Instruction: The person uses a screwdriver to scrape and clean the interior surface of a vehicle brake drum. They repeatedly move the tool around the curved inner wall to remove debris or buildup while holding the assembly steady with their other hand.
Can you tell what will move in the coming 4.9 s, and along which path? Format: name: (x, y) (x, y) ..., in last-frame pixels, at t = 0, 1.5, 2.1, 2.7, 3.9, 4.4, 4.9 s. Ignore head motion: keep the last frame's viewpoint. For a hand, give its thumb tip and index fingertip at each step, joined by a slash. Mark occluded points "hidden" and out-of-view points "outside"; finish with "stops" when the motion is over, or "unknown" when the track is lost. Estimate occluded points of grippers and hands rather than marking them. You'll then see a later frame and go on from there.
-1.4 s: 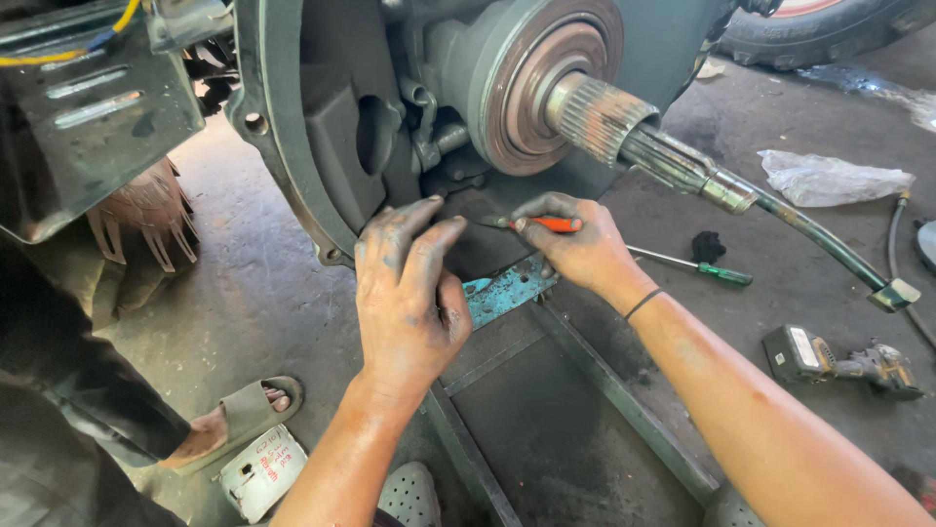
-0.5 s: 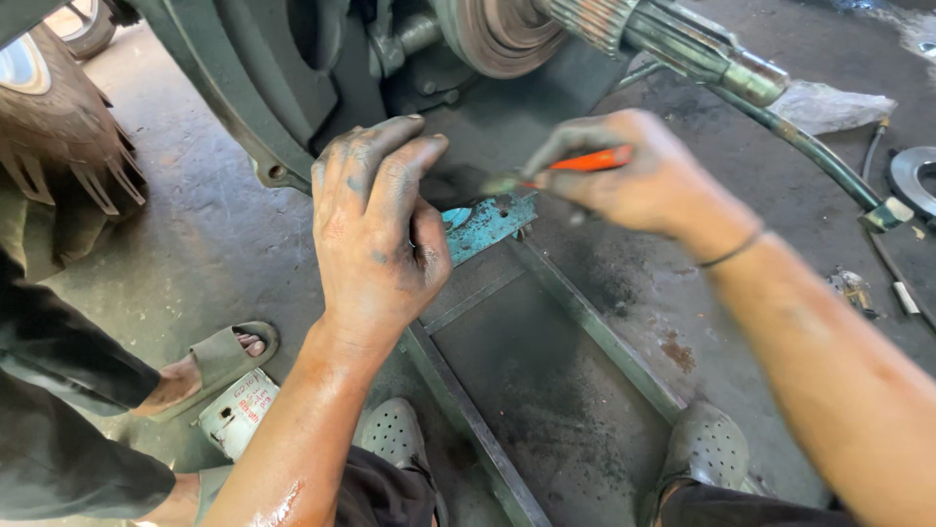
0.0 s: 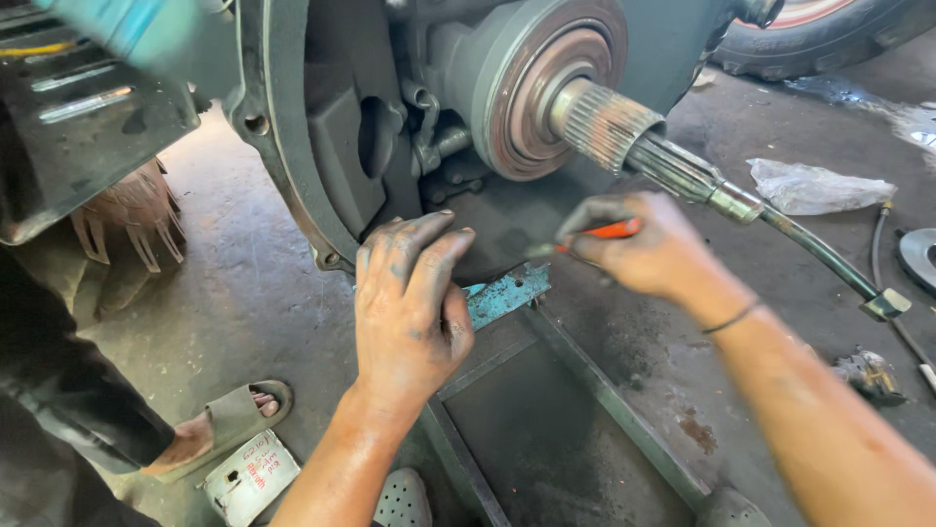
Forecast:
small brush with orange handle: (573, 242) (760, 40) (661, 81) outside outside outside outside
left hand: (443, 283)/(463, 232) (467, 310)/(484, 251) (461, 303)/(472, 246) (457, 296)/(463, 244) (458, 290)/(467, 243) (462, 286)/(465, 239) (452, 281)/(451, 233)
right hand: (575, 251)/(568, 245) (730, 37)/(736, 25) (653, 85)/(624, 67) (668, 18)/(648, 15) outside outside outside

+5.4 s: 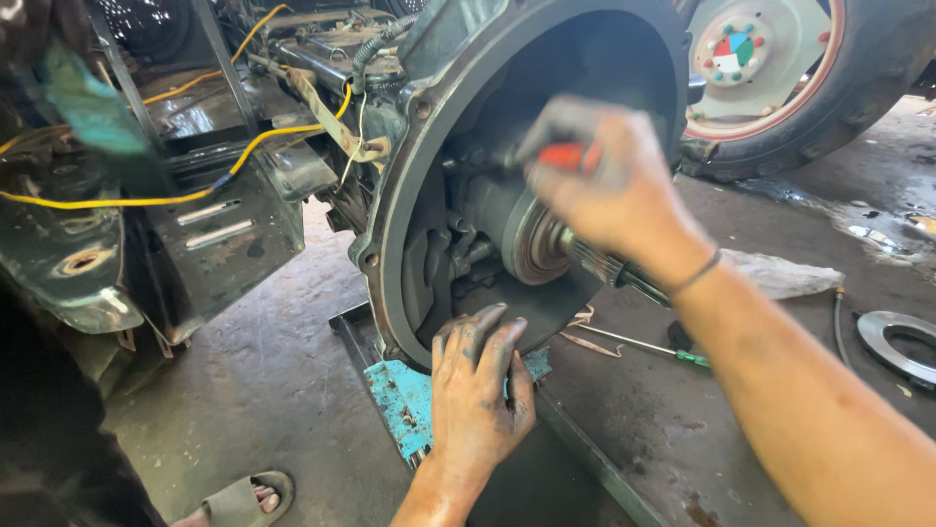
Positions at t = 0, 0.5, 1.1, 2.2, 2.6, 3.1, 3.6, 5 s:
small brush with orange handle: (544, 157) (567, 199) (573, 206) (518, 260) (500, 241) (522, 288) (546, 322) (518, 304)
left hand: (512, 360)/(517, 324) (497, 355)/(502, 317) (448, 345)/(429, 315) (441, 342)/(387, 307) (437, 350)/(389, 313) (439, 353)/(393, 316) (449, 343)/(407, 305) (463, 357)/(431, 323)
right hand: (558, 161)/(555, 153) (551, 223)/(544, 213) (542, 231)/(540, 224) (518, 264)/(525, 254) (490, 243)/(497, 233) (526, 301)/(524, 288) stops

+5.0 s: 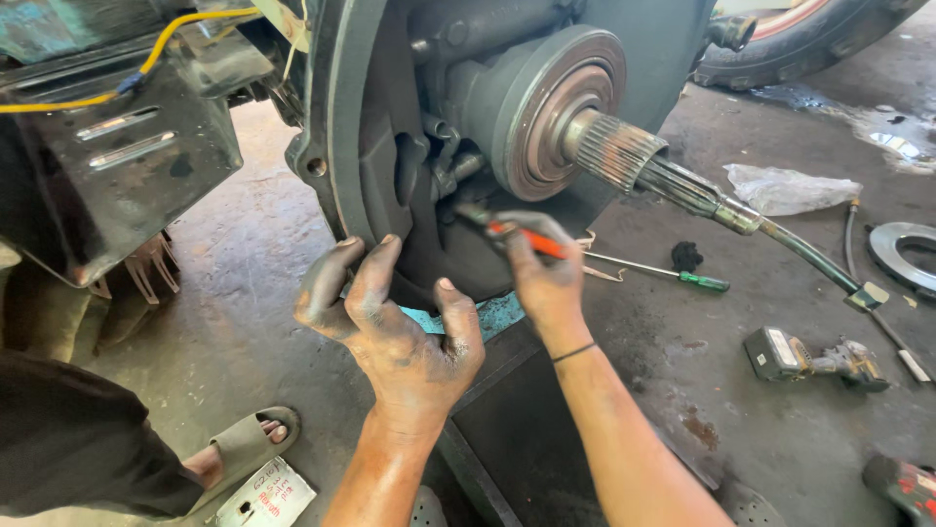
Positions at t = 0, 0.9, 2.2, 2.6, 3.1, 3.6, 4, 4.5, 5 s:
small brush with orange handle: (506, 231) (543, 217) (500, 265) (511, 277) (500, 284) (534, 290) (509, 293) (508, 290) (517, 275)
left hand: (436, 286)/(391, 244) (405, 281)/(385, 234) (407, 290)/(390, 243) (404, 294)/(387, 249) (394, 295)/(380, 246) (367, 295)/(356, 244) (401, 285)/(373, 246) (455, 298)/(455, 268) (461, 305)/(460, 267)
right hand: (519, 233)/(512, 221) (537, 224)/(536, 220) (504, 268)/(497, 267) (515, 279)/(504, 271) (512, 296)/(501, 282) (520, 282)/(513, 267) (510, 299)/(501, 293) (515, 292)/(505, 282) (537, 274)/(523, 262)

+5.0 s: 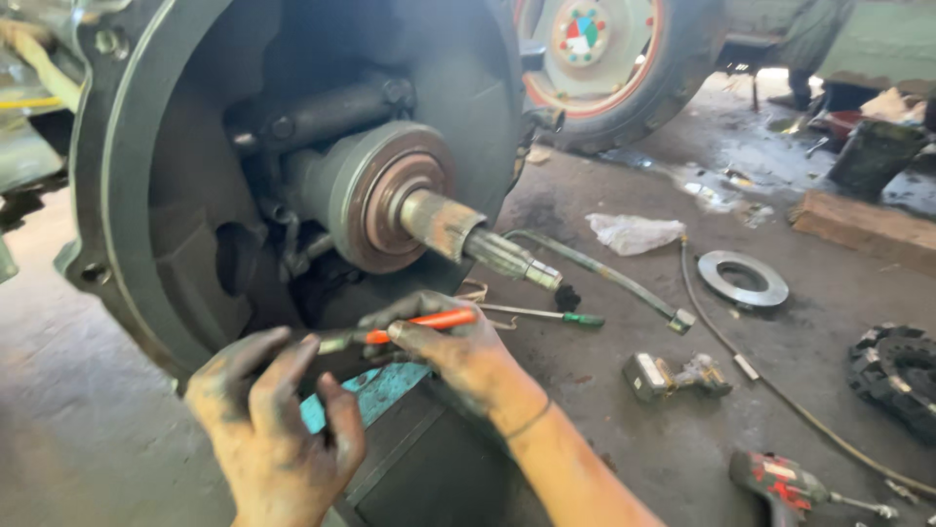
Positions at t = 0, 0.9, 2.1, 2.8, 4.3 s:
small brush with orange handle: (383, 335) (527, 230) hidden (445, 264) (369, 294)
left hand: (318, 379)/(305, 343) (332, 372)/(321, 330) (330, 372)/(315, 329) (317, 368)/(303, 322) (294, 372)/(289, 325)
right hand: (403, 331)/(387, 321) (506, 222)/(505, 218) (504, 233)/(503, 218) (443, 257)/(442, 250) (375, 281)/(380, 284)

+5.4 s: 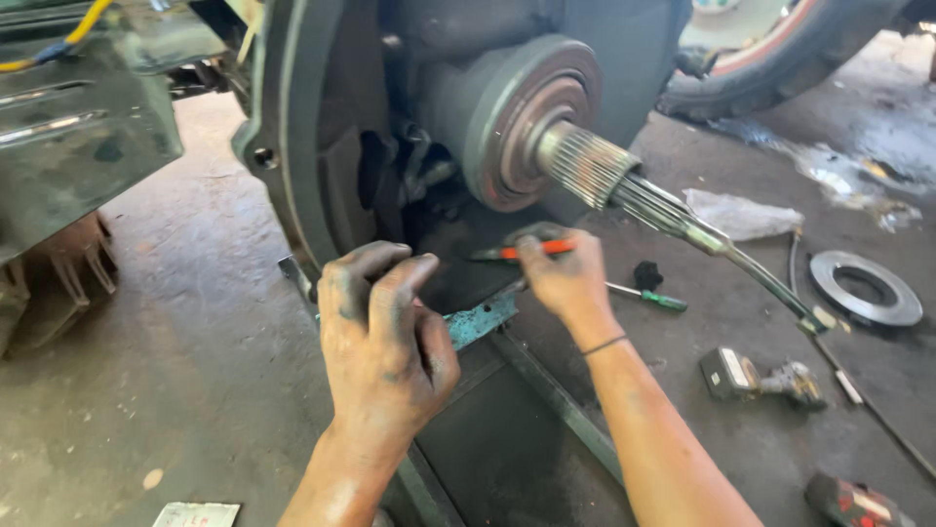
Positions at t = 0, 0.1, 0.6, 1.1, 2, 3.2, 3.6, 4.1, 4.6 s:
small brush with orange handle: (518, 252) (572, 215) (553, 279) (542, 269) (519, 246) (584, 207) (584, 195) (548, 226) (531, 219)
left hand: (415, 298)/(428, 246) (417, 297)/(425, 242) (469, 309)/(469, 290) (541, 314)/(553, 275) (446, 311)/(458, 263) (473, 309)/(487, 249) (444, 289)/(454, 249) (424, 299)/(440, 255) (420, 295)/(440, 247)
right hand: (532, 233)/(522, 233) (537, 216)/(534, 221) (550, 269)/(546, 265) unknown

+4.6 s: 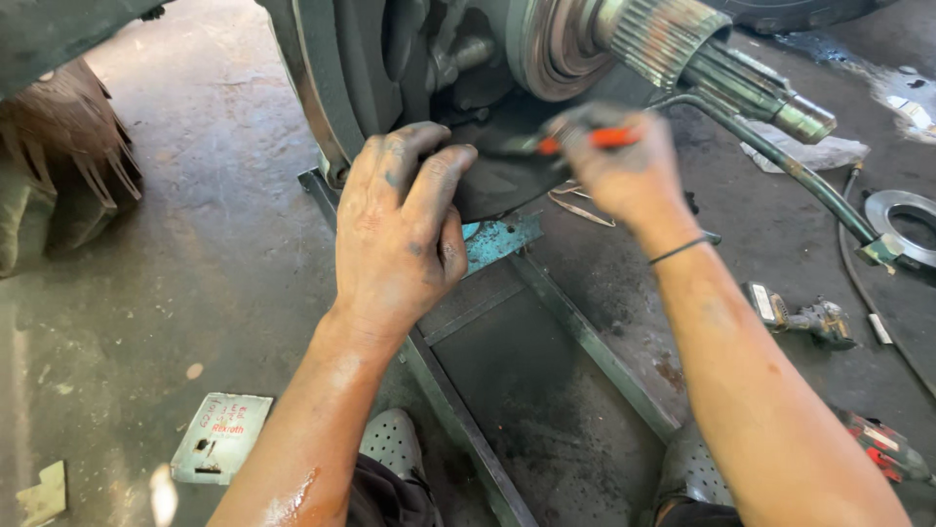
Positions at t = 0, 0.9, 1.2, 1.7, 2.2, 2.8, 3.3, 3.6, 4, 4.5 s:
small brush with orange handle: (559, 143) (638, 204) (905, 11) outside outside outside outside outside outside outside
left hand: (435, 208)/(460, 150) (455, 225)/(475, 164) (485, 229)/(498, 172) (595, 101)/outside (512, 172)/(495, 102) (505, 189)/(488, 122) stops
right hand: (571, 137)/(563, 140) (623, 187)/(649, 181) (872, 30)/outside outside outside outside outside outside outside outside

